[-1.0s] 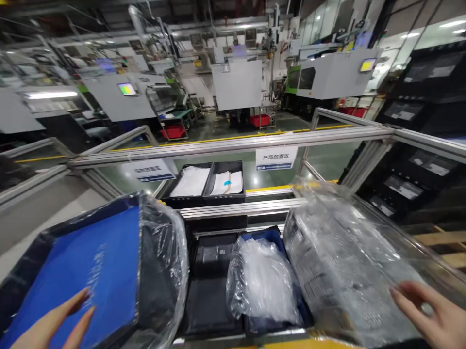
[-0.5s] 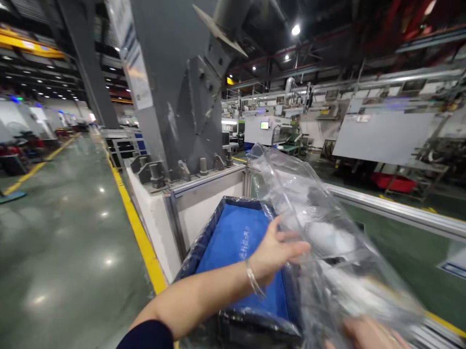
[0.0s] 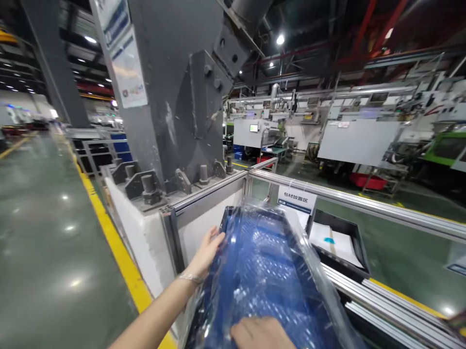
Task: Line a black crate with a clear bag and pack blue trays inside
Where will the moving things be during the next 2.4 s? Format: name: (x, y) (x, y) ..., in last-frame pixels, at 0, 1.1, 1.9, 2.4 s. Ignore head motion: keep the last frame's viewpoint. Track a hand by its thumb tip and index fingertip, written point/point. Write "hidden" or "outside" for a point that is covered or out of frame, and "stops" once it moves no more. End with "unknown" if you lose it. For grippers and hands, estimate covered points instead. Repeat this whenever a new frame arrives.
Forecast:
clear plastic tray: (262, 281) (259, 277) (256, 286) (255, 272)
blue sheet: (258, 281) (255, 285) (254, 300) (253, 283)
left hand: (222, 231)/(218, 225) (251, 257)/(246, 240) (245, 258)/(230, 245) (243, 269)/(233, 252)
right hand: outside/(228, 336) outside/(283, 343) (269, 250)/(278, 243) (267, 263)/(274, 252)

